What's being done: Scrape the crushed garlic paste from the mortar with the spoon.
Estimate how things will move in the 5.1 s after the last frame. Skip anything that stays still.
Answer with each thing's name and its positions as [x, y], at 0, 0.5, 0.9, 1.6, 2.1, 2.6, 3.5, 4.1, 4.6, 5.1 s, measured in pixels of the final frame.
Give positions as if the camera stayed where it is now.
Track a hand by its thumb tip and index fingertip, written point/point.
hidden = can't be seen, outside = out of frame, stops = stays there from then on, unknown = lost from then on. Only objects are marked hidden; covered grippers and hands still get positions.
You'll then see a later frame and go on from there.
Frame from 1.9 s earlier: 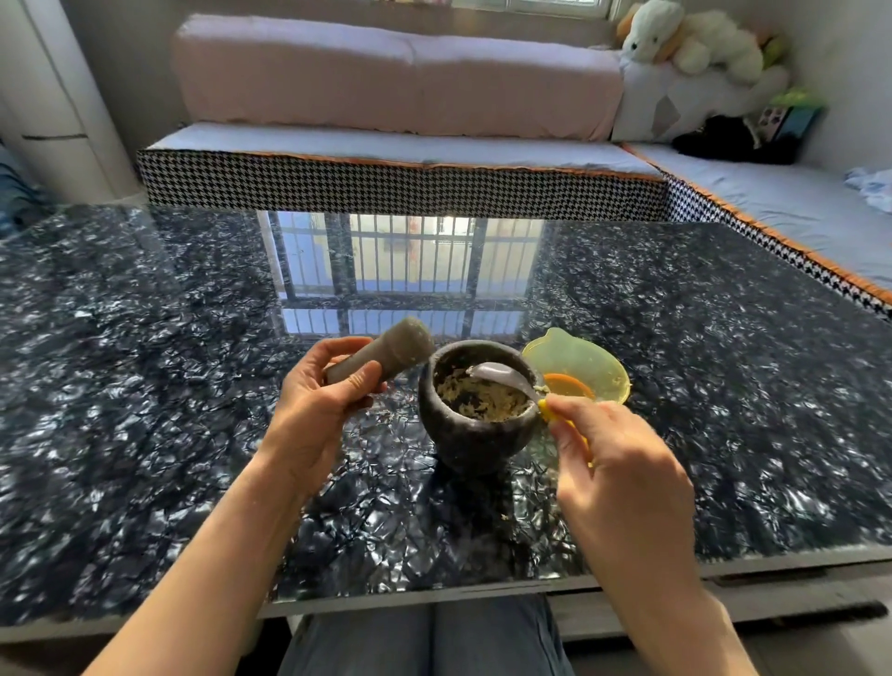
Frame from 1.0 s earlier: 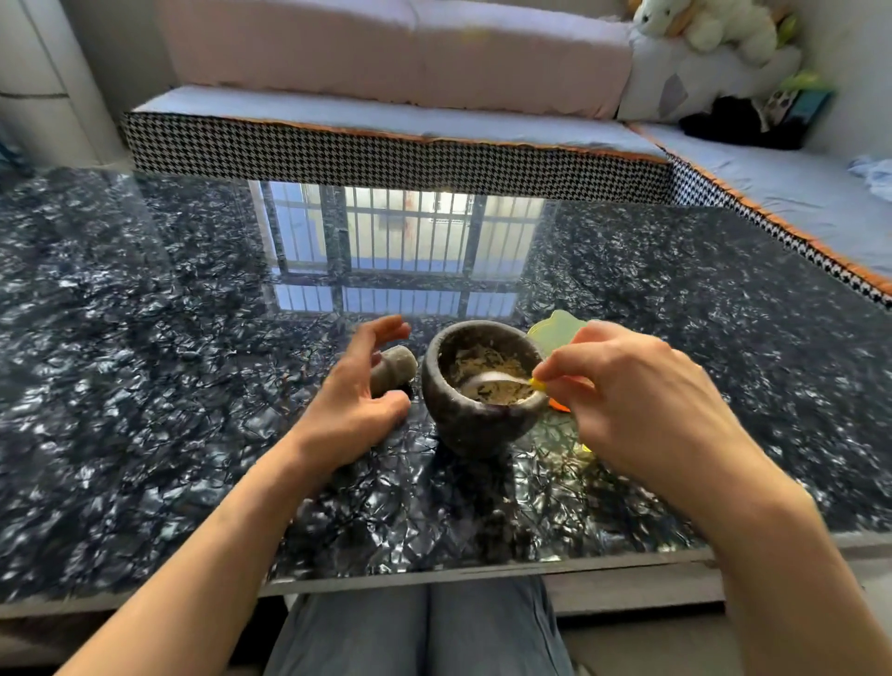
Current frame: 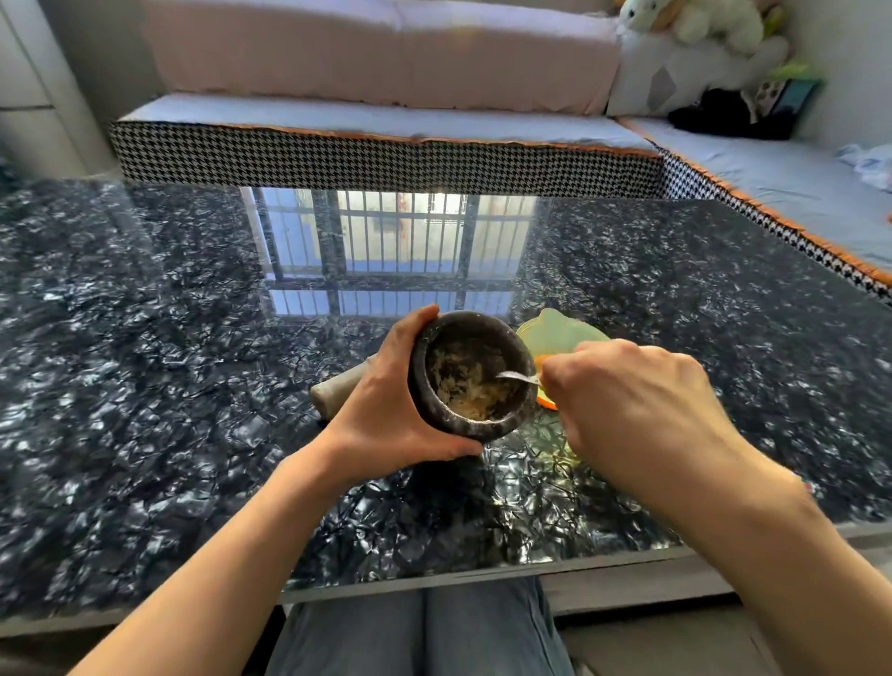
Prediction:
dark stone mortar: [471, 379] [459, 383] [468, 387] [481, 389] [493, 389] [503, 400] [474, 411] [466, 414] [471, 415] [490, 418]
metal spoon with yellow handle: [531, 379] [505, 407] [516, 400] [530, 397] [521, 353] [560, 400] [529, 406] [501, 432] [507, 418] [528, 448]
left hand: [487, 449]/[443, 308] [470, 455]/[421, 305] [483, 456]/[433, 306] [492, 464]/[445, 308] [510, 464]/[467, 317] [536, 464]/[473, 322] [484, 486]/[448, 337] [473, 487]/[440, 345] [479, 484]/[446, 345] [504, 486]/[462, 346]
right hand: [554, 375]/[558, 390] [533, 427]/[529, 428] [542, 420]/[536, 418] [569, 426]/[563, 420] [576, 393]/[556, 364] [585, 402]/[587, 418] [551, 425]/[540, 416] [561, 463]/[538, 453] [557, 448]/[535, 440] [600, 473]/[562, 459]

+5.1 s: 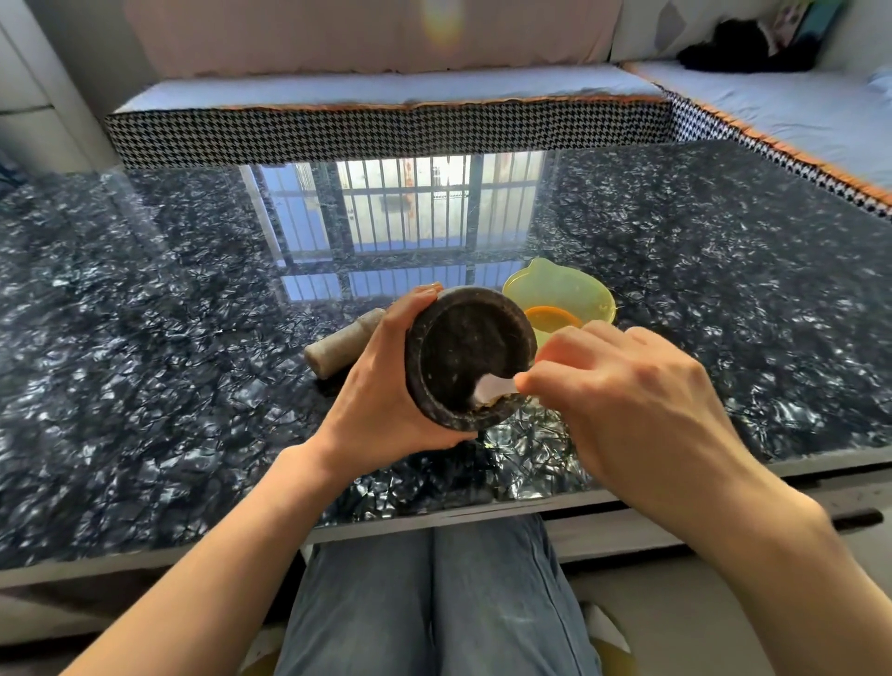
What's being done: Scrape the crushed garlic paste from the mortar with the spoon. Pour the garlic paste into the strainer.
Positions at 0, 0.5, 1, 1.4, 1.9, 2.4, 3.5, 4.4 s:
dark stone mortar: [468, 358] [489, 291] [536, 245] [563, 224] [578, 225] [563, 223] [541, 217] [541, 230]
metal spoon with yellow handle: [509, 386] [519, 304] [590, 267] [617, 261] [614, 280] [633, 294] [624, 294] [641, 276]
left hand: [488, 425]/[439, 291] [517, 354]/[458, 223] [555, 306]/[508, 179] [578, 273]/[544, 166] [598, 264]/[588, 174] [564, 263]/[574, 178] [551, 255]/[540, 161] [564, 276]/[524, 175]
right hand: [581, 406]/[541, 393] [569, 331]/[539, 307] [629, 278]/[609, 270] [630, 263]/[618, 268] [629, 287]/[611, 280] [650, 308]/[635, 295] [649, 300]/[628, 292] [657, 283]/[644, 267]

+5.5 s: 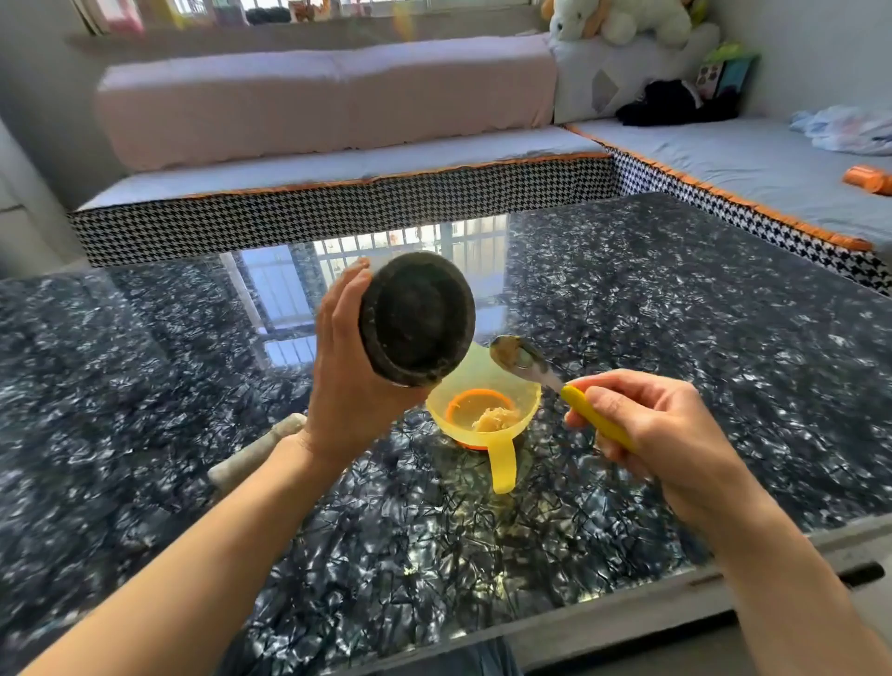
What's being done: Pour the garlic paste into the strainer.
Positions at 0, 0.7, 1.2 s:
dark stone mortar: [414, 319] [367, 341] [377, 349]
metal spoon with yellow handle: [563, 389] [505, 367] [511, 383]
left hand: [446, 363]/[370, 272] [398, 366]/[338, 300] [407, 371]/[352, 312]
right hand: [579, 394]/[562, 394] [519, 385]/[506, 360] [526, 395]/[513, 373]

